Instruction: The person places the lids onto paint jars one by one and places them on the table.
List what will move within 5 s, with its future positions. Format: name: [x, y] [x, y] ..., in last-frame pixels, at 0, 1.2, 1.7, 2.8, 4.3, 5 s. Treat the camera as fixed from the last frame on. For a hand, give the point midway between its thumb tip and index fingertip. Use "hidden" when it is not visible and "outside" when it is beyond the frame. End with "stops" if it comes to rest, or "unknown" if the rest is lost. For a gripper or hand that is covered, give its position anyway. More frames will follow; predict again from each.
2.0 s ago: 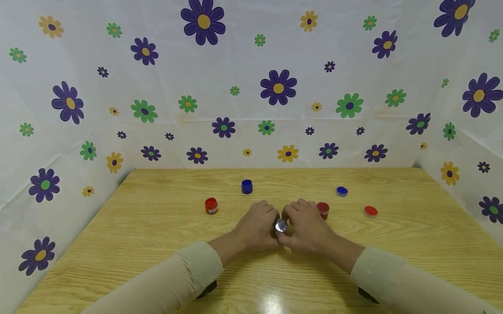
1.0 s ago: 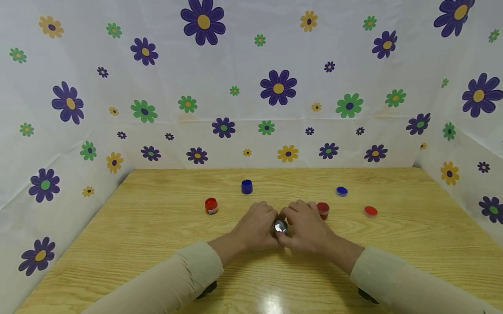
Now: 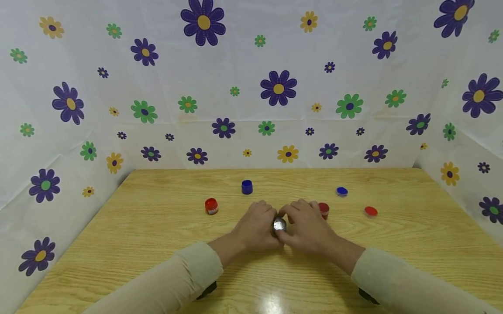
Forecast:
dark brown paint jar with lid: [279, 226] [279, 227] [278, 227] [280, 230] [302, 219] [306, 217]
left hand: [269, 228] [268, 228] [270, 227] [268, 232] [244, 220] [214, 196]
right hand: [269, 221] [272, 224] [271, 223] [274, 227] [292, 217] [297, 214]

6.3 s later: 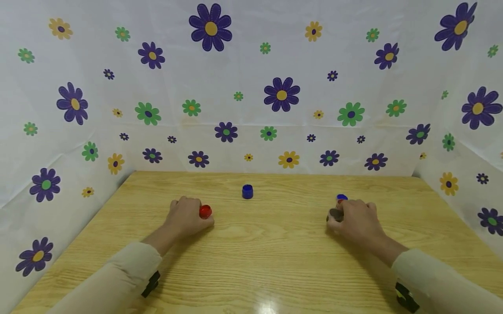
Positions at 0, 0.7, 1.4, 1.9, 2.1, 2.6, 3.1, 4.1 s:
dark brown paint jar with lid: [335, 215] [339, 209] [360, 202] [371, 201] stops
dark red paint jar with lid: hidden [343, 200] [363, 194] [368, 192] stops
bright red paint jar: [205, 212] [204, 213] [205, 214] [205, 214] [206, 214] [205, 213] [205, 214] [220, 215]
left hand: [200, 214] [198, 216] [199, 216] [199, 216] [199, 216] [200, 216] [200, 216] [213, 216]
right hand: [322, 214] [327, 211] [347, 206] [356, 207] [355, 212] [357, 215] [357, 218] [355, 212]

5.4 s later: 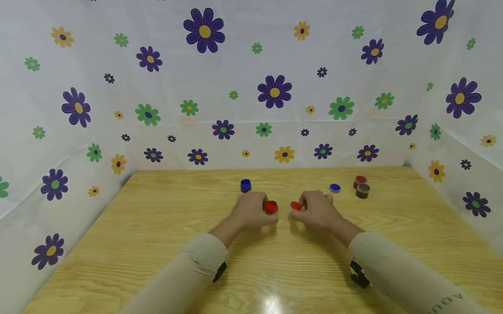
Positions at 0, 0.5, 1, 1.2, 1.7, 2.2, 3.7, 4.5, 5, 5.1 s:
bright red paint jar: [271, 208] [274, 213] [279, 213] stops
bright red lid: [296, 206] [288, 206] [286, 206] [284, 207] [282, 208] stops
right hand: [286, 206] [279, 206] [278, 205] [277, 206] [274, 205] stops

